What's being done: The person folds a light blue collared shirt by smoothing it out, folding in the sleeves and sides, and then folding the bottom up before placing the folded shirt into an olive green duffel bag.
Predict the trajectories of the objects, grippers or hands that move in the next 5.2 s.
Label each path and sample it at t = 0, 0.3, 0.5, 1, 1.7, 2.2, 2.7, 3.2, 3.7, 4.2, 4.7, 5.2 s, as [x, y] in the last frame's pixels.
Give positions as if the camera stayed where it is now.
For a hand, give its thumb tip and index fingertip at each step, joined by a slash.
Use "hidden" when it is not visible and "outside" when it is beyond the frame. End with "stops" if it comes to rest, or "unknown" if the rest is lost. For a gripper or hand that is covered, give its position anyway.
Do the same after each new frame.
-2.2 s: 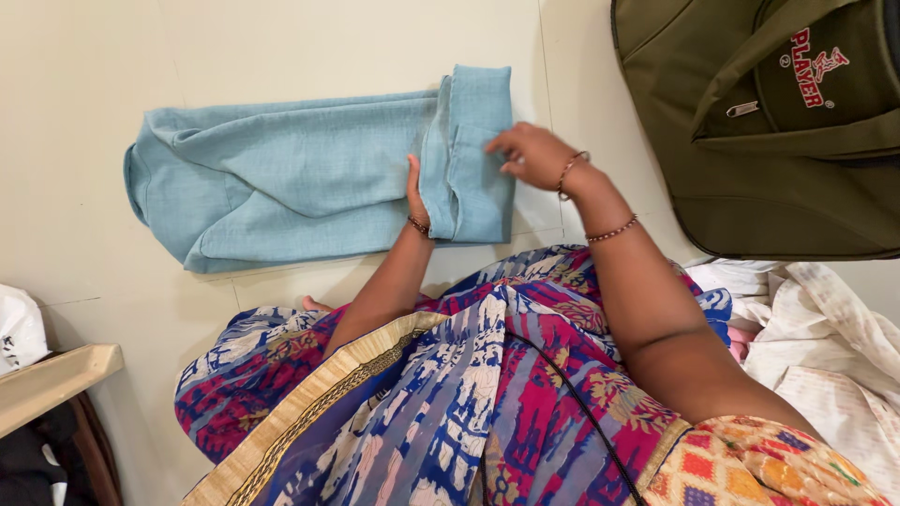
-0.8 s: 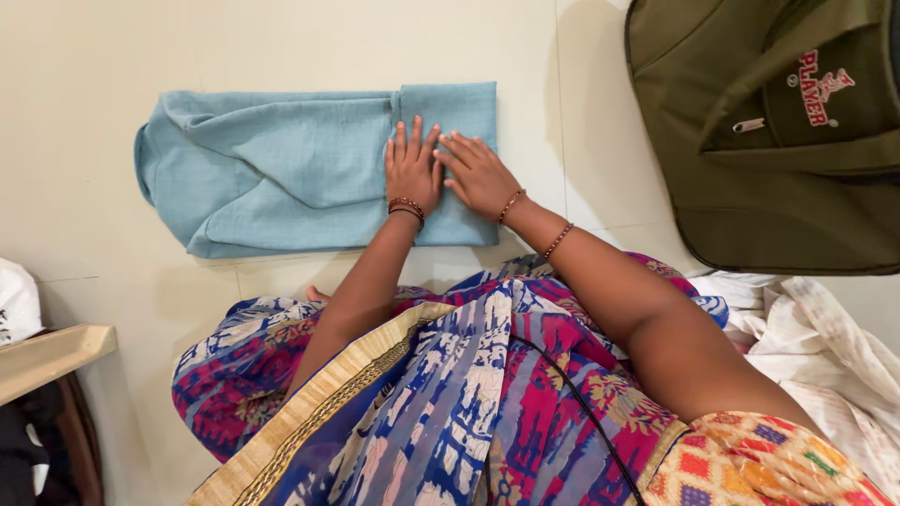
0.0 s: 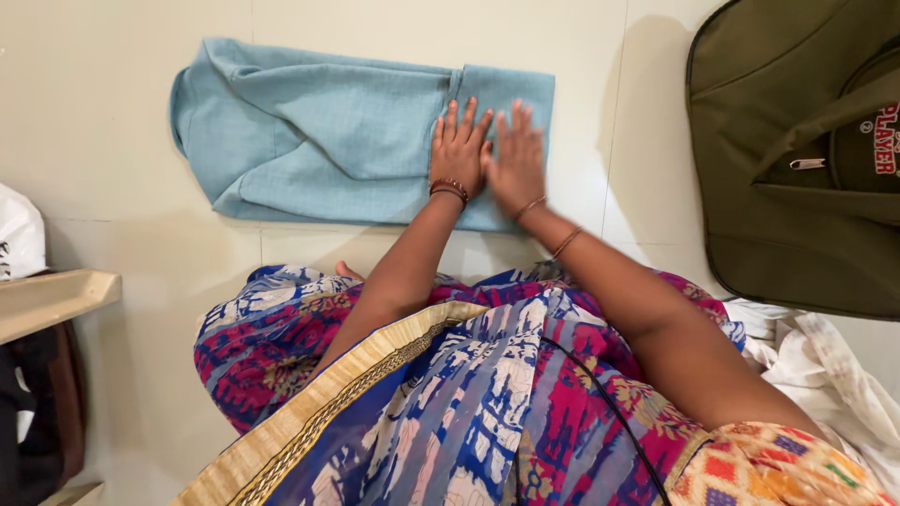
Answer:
light blue collared shirt: [363, 141] [363, 141] [356, 135] [408, 97] [475, 129] [479, 128] [486, 129] [496, 163] [497, 200] [496, 187] [500, 170] [508, 166]
left hand: [487, 141]/[489, 109] [484, 131]/[484, 101] [483, 112]/[479, 79] [381, 161]/[381, 130] [472, 230]/[464, 221] [407, 191]/[376, 180] [427, 195]/[423, 199] [427, 206]/[426, 170] [427, 243]/[455, 213] [442, 179]/[451, 155] [438, 132]/[440, 130] [441, 125]/[445, 130]
right hand: [487, 155]/[503, 112] [470, 175]/[491, 130] [470, 208]/[475, 162] [551, 126]/[528, 110] [511, 162]/[522, 143] [490, 220]/[527, 190] [502, 217]/[510, 218] [564, 215]/[559, 202] [560, 222]/[548, 203] [556, 185]/[549, 176] [562, 146]/[563, 162] [584, 133]/[588, 153]

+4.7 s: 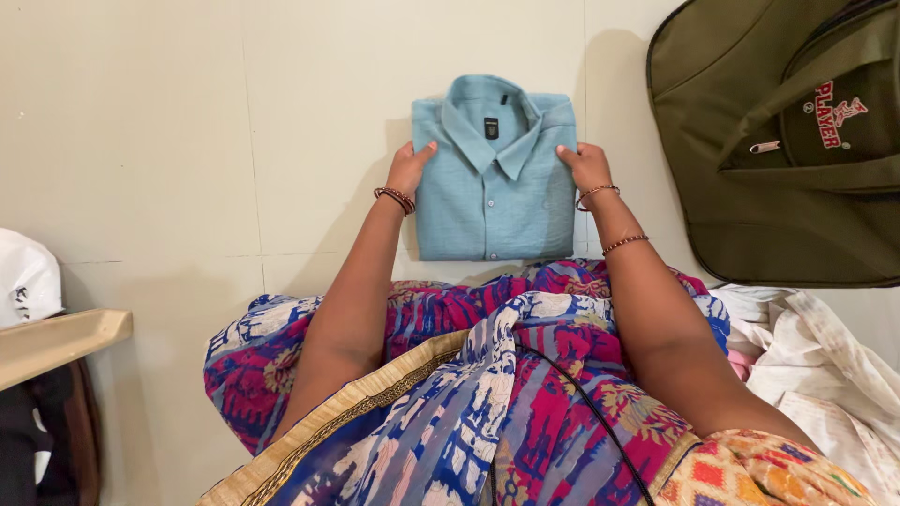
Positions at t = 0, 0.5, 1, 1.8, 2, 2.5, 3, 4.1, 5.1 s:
light blue collared shirt: [495, 176] [503, 169] [499, 154] [490, 139] stops
left hand: [433, 146]/[436, 144] [436, 140]/[441, 144] [446, 138]/[415, 109] [442, 145]/[418, 100] [471, 154]/[470, 109] [507, 189]/[490, 143] [521, 211]/[520, 167] [479, 137]/[447, 96] [479, 170]/[469, 129]
right hand: [556, 148]/[558, 163] [576, 133]/[582, 153] [554, 127]/[552, 113] [482, 121]/[480, 87] [529, 102]/[528, 74] [526, 133]/[547, 108] [536, 120]/[548, 81] [495, 150]/[489, 117] [496, 134]/[491, 103]

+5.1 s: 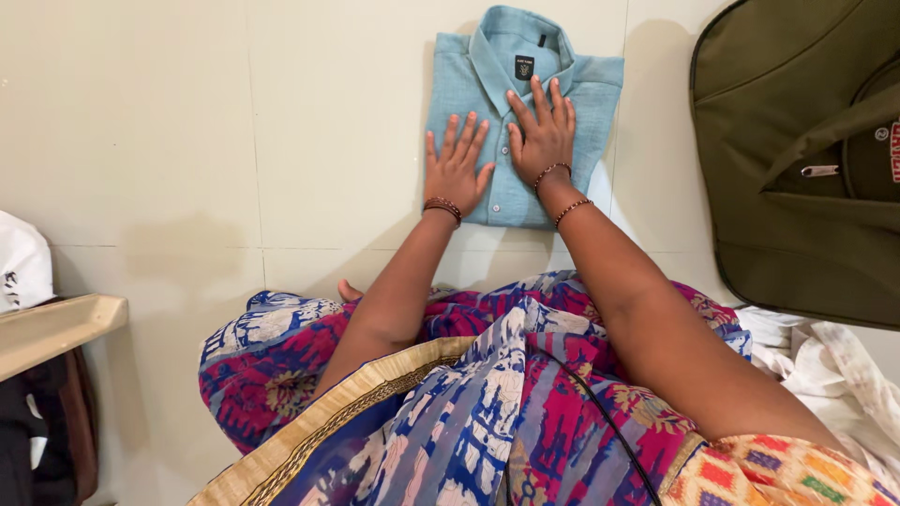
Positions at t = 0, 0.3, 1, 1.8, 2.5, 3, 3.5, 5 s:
left hand: [491, 163]/[483, 120] [475, 161]/[471, 121] [495, 248]/[487, 212] [486, 212]/[478, 192] [475, 182]/[472, 163] [480, 197]/[476, 159] stops
right hand: [512, 126]/[508, 94] [511, 128]/[507, 96] [474, 176]/[480, 135] [531, 122]/[561, 90] [475, 159]/[471, 124] [501, 172]/[507, 133] [489, 165]/[486, 139] [517, 102]/[534, 68]

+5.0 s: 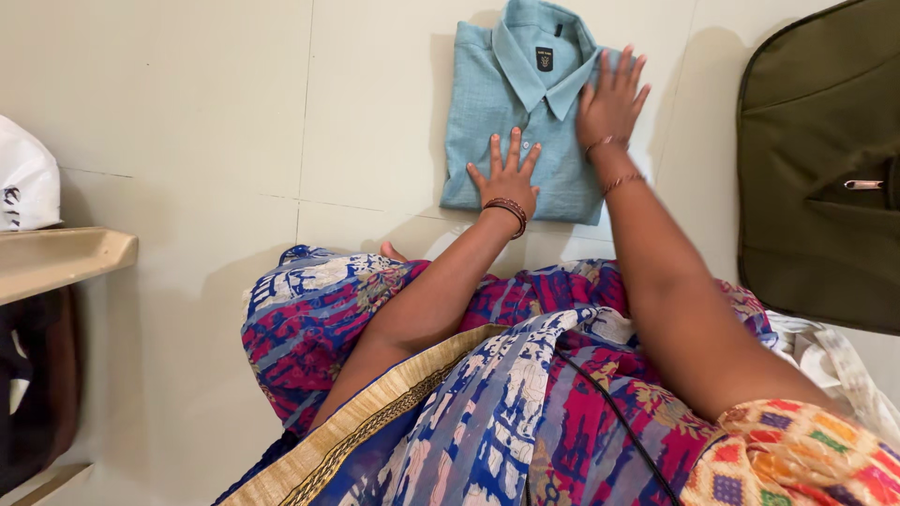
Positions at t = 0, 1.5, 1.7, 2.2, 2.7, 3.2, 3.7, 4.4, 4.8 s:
left hand: [535, 188]/[538, 143] [515, 200]/[523, 156] [514, 223]/[517, 188] [482, 163]/[463, 127] [483, 139]/[460, 95] [467, 99]/[450, 56] [471, 176]/[461, 137] [478, 185]/[471, 144] [418, 156]/[399, 133]
right hand: [585, 88]/[610, 53] [535, 155]/[552, 129] [529, 199]/[540, 167] [500, 194]/[529, 145] [490, 210]/[535, 140] [487, 206]/[533, 138] [490, 195]/[527, 136] [497, 182]/[525, 141] [498, 181]/[525, 137]

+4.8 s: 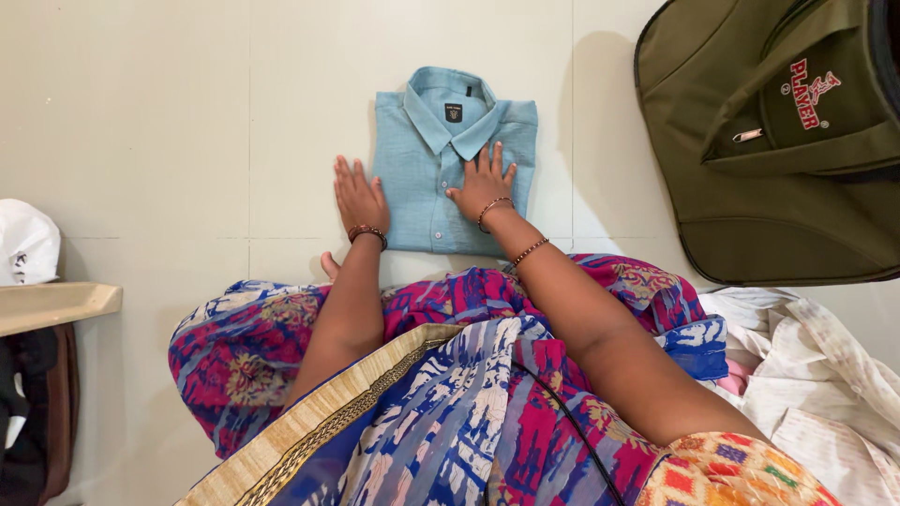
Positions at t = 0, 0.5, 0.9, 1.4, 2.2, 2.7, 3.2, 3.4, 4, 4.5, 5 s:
light blue collared shirt: [453, 166] [458, 166] [457, 164] [462, 156] [464, 148] [448, 165] [609, 130] [813, 163] [856, 189] [708, 137] [574, 101]
olive green duffel bag: [780, 138] [780, 138] [780, 138] [780, 138] [780, 138] [780, 138] [780, 138] [807, 121] [704, 130] [629, 141] [631, 133]
left hand: [375, 179]/[355, 160] [385, 150]/[386, 177] [383, 140]/[382, 164] [433, 168]/[409, 144] [504, 224]/[477, 192] [489, 243]/[489, 237] [491, 137]/[504, 127] [668, 136]/[682, 92] [571, 56]/[577, 52] [539, 177]/[565, 163] [536, 176]/[548, 174]
right hand: [449, 192]/[469, 150] [521, 144]/[553, 126] [522, 159]/[551, 168] [516, 150]/[519, 114] [449, 180]/[478, 172] [448, 193]/[465, 175] [604, 176]/[608, 166] [778, 221]/[797, 227] [815, 245]/[830, 254] [691, 127]/[710, 138] [586, 90]/[597, 89]

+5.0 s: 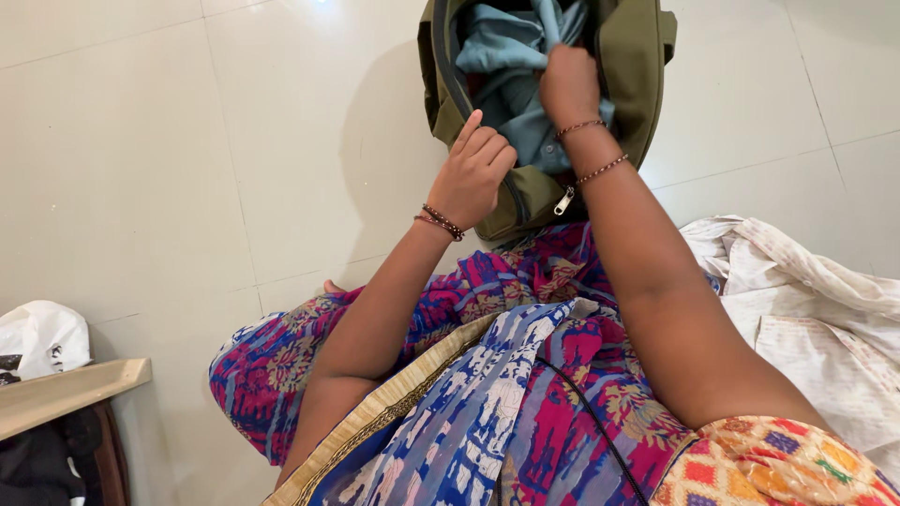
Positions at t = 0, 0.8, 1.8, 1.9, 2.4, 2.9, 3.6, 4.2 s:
light blue collared shirt: [520, 84] [536, 86] [544, 92] [546, 96] [549, 97] [551, 88] [556, 86] [572, 97]
olive green duffel bag: [546, 105] [548, 99] [563, 92] [567, 94] [567, 97] [555, 95] [563, 97] [581, 104]
left hand: [497, 165]/[508, 161] [506, 167]/[515, 157] [528, 179]/[541, 170] [531, 180]/[543, 173] [524, 182]/[539, 173] [545, 182]/[557, 168] [542, 179]/[554, 166] [512, 208]/[478, 162]
right hand: [543, 70]/[554, 66] [482, 146]/[467, 134] [565, 95]/[575, 86] [566, 107]/[575, 98] [588, 127]/[596, 114] [517, 165]/[511, 147] [518, 148]/[513, 144] [590, 183]/[595, 158]

